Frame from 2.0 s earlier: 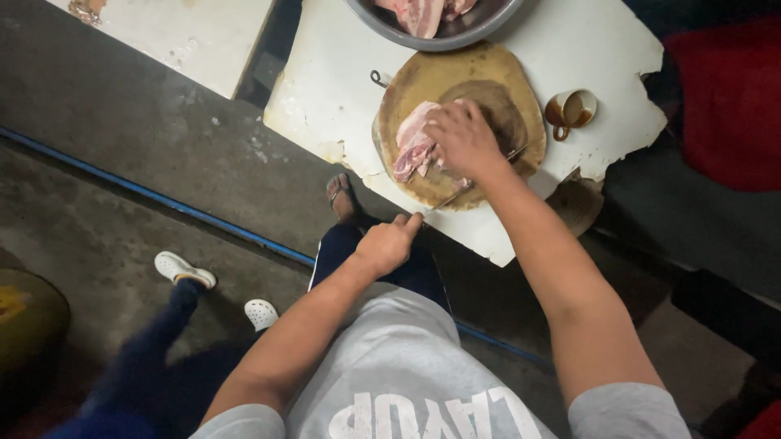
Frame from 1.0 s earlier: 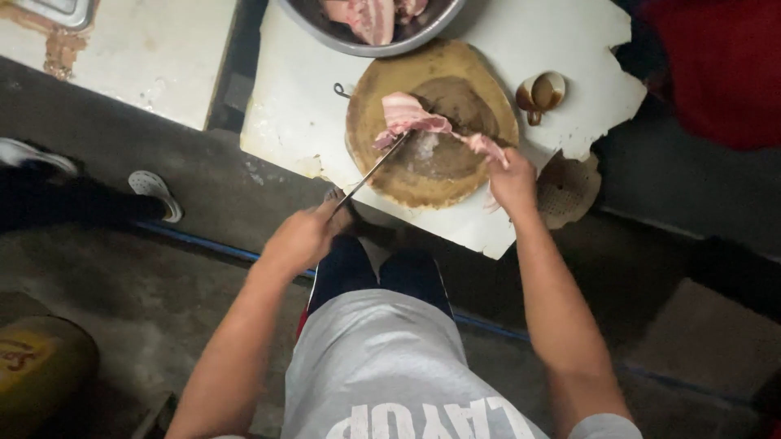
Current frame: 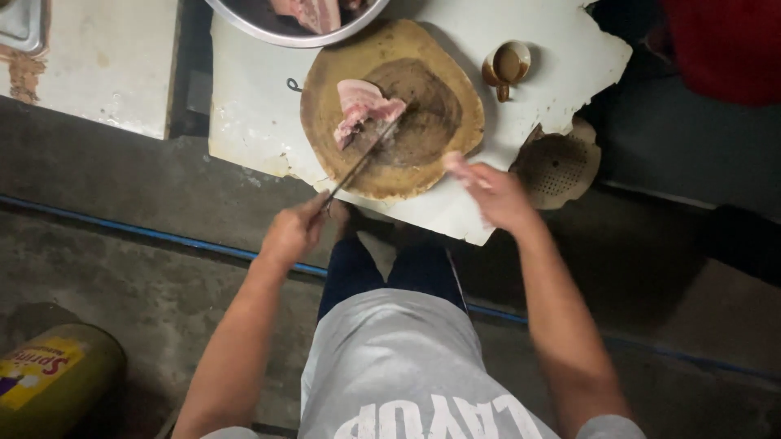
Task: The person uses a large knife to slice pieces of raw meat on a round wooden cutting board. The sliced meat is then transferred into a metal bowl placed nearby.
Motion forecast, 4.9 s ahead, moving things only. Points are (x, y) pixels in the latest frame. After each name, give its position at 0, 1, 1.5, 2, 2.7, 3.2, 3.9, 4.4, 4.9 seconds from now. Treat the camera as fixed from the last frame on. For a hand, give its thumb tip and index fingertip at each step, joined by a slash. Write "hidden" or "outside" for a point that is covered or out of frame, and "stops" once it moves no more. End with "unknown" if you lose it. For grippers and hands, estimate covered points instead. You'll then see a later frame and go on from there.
large knife: (361, 161) (367, 189) (356, 178) (365, 168) (385, 161) (368, 159) (360, 157) (374, 190) (417, 158)
strip of raw fatty pork: (461, 169) (406, 159) (410, 162) (405, 158) (409, 159) (410, 158) (410, 158) (412, 163) (419, 157)
left hand: (320, 219)/(325, 196) (318, 262)/(318, 250) (322, 235)/(319, 223) (309, 226)/(312, 216) (334, 209)/(338, 202) (323, 211)/(325, 201) (320, 213)/(324, 193) (314, 255)/(316, 243) (374, 209)/(376, 202)
right hand: (469, 182)/(458, 178) (383, 171)/(378, 171) (385, 175)/(383, 172) (383, 169)/(384, 166) (386, 168)/(389, 166) (394, 169)/(397, 165) (408, 171)/(417, 162) (416, 169)/(418, 168) (424, 163)/(425, 159)

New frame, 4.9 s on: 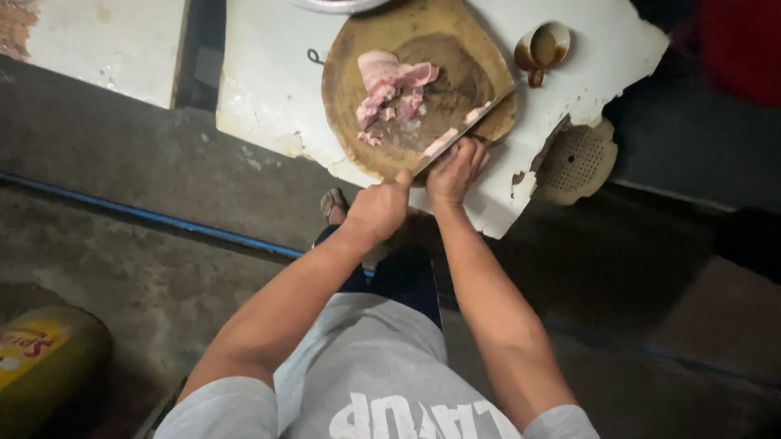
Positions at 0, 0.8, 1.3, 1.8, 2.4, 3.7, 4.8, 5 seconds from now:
large knife: (449, 143) (383, 143) (402, 137) (385, 167) (411, 143) (389, 147) (375, 166) (376, 151)
strip of raw fatty pork: (451, 141) (449, 152) (425, 145) (422, 137) (422, 138) (421, 148) stops
left hand: (400, 196)/(402, 188) (338, 210)/(332, 209) (361, 202)/(356, 199) (333, 243)/(332, 231) (360, 210)/(358, 197) (346, 218)/(337, 208) (304, 243)/(302, 224) (333, 213)/(323, 206)
right hand: (457, 148)/(457, 145) (439, 163)/(461, 147) (431, 146)/(434, 136) (425, 136)/(427, 136) (427, 138)/(429, 139) (440, 154)/(438, 150) (428, 153)/(426, 148) (430, 153)/(427, 149)

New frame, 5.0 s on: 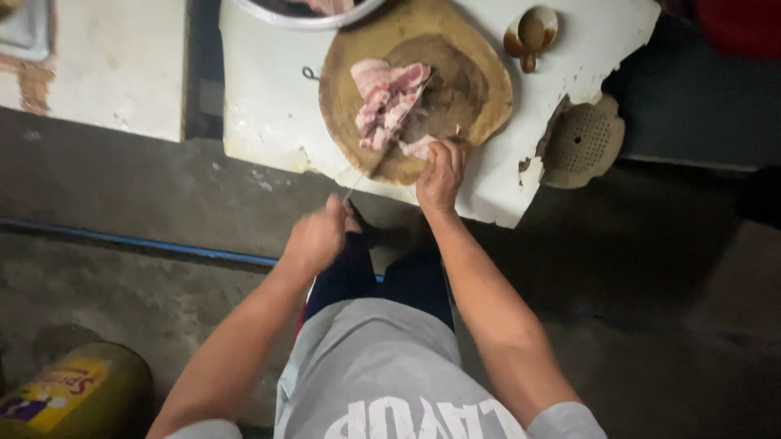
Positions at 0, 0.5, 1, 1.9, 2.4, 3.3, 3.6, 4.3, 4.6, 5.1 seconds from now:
large knife: (381, 156) (377, 173) (390, 137) (411, 157) (383, 147) (420, 152) (395, 182) (402, 181) (431, 150) (438, 148)
left hand: (346, 221)/(336, 216) (314, 250)/(314, 236) (351, 205)/(352, 190) (352, 227)/(352, 211) (348, 211)/(342, 208) (370, 220)/(371, 208) (351, 246)/(343, 238) (342, 253)/(344, 245) (378, 220)/(377, 205) (394, 209)/(391, 202)

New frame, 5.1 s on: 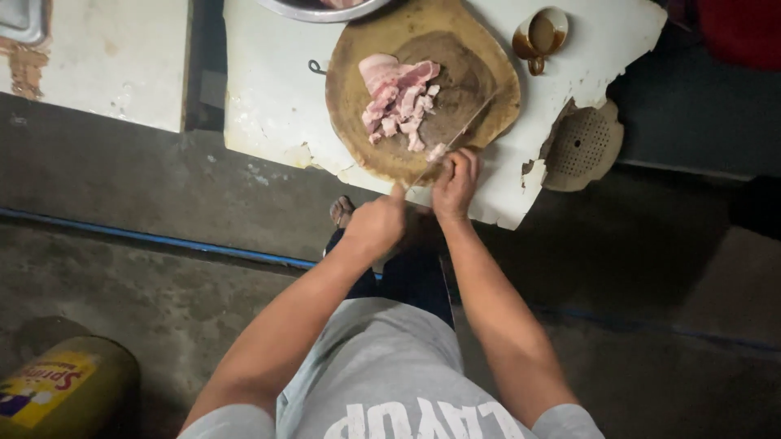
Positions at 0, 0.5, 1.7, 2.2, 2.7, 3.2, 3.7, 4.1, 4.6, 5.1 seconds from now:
large knife: (447, 148) (448, 146) (431, 182) (420, 164) (403, 151) (387, 122) (419, 126) (412, 134) (394, 162) (419, 142)
slab of raw pork: (393, 74) (393, 74) (374, 86) (381, 82) (416, 31) (480, 95) (454, 128) (461, 124) stops
pile of chopped pork pieces: (399, 117) (399, 117) (399, 117) (399, 117) (406, 114) (386, 98) (394, 99) stops
left hand: (400, 208)/(397, 201) (399, 215)/(397, 201) (400, 238)/(398, 232) (393, 226)/(390, 223) (372, 224)/(370, 212) (366, 189)/(361, 184) (386, 201)/(379, 200) (383, 195)/(379, 192) (350, 236)/(347, 224) (375, 221)/(375, 206)
right hand: (452, 160)/(447, 159) (449, 159)/(444, 159) (381, 93)/(374, 94) (392, 101)/(371, 69) (402, 39)/(410, 22) (492, 64)/(498, 55) (485, 118)/(479, 109) (418, 149)/(417, 145) (417, 147)/(419, 144) (425, 146)/(425, 147)

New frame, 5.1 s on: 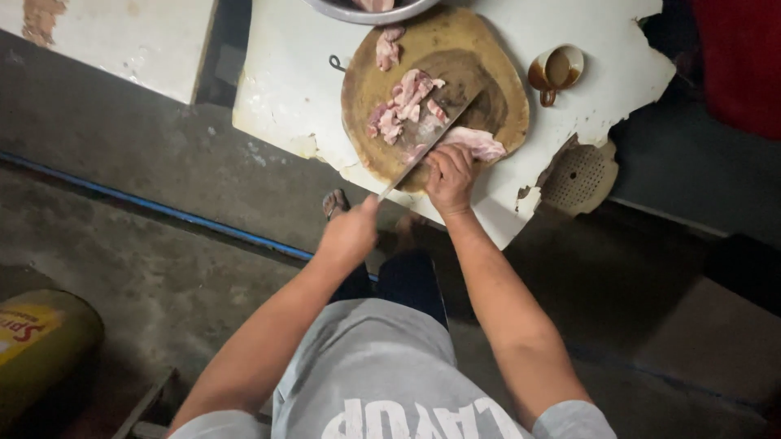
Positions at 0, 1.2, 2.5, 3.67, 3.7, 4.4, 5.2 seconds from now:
large knife: (423, 152) (430, 147) (422, 162) (438, 152) (428, 170) (445, 153) (406, 149)
left hand: (369, 222)/(371, 207) (395, 216)/(395, 197) (368, 236)/(368, 218) (395, 235)/(388, 223) (387, 244)/(381, 231) (395, 227)/(393, 212) (374, 216)/(362, 215)
right hand: (429, 157)/(429, 158) (452, 150)/(448, 148) (458, 146)/(457, 139) (462, 143)/(459, 143) (463, 143)/(460, 143) (468, 142)/(466, 140) (471, 144)/(469, 142)

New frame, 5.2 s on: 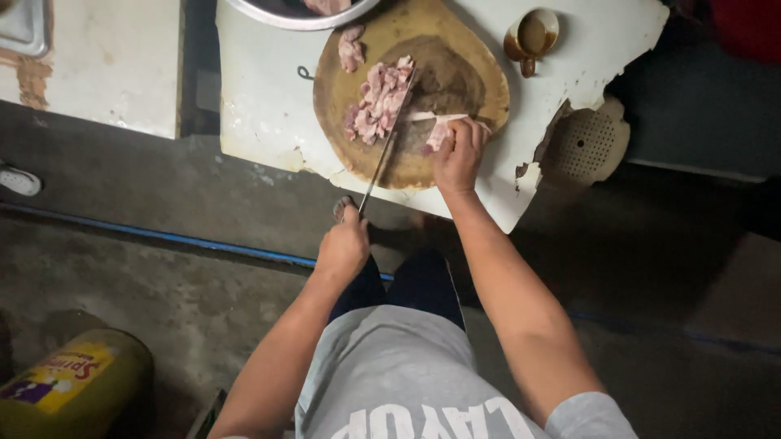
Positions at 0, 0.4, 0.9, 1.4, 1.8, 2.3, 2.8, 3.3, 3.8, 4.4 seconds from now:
large knife: (387, 146) (423, 137) (414, 137) (414, 178) (403, 158) (389, 138) (452, 126) (444, 136) (410, 136) (405, 165)
slab of raw pork: (447, 129) (451, 129) (452, 131) (457, 125) (456, 132) (458, 133) (463, 134) (465, 127) (454, 135) (460, 133)
left hand: (364, 219)/(353, 219) (385, 208)/(379, 202) (382, 213)/(378, 204) (374, 258)/(373, 243) (383, 225)/(374, 222) (358, 211)/(348, 213) (423, 190)/(418, 187) (408, 220)/(402, 203) (390, 213)/(381, 214) (382, 243)/(368, 234)
right hand: (451, 130)/(449, 129) (454, 133)/(451, 128) (455, 135)/(453, 127) (452, 132)/(450, 129) (454, 133)/(463, 111) (470, 139)/(475, 117) (463, 130)/(460, 126) (463, 130)/(459, 131) (467, 138)/(462, 132) (468, 136)/(466, 133)

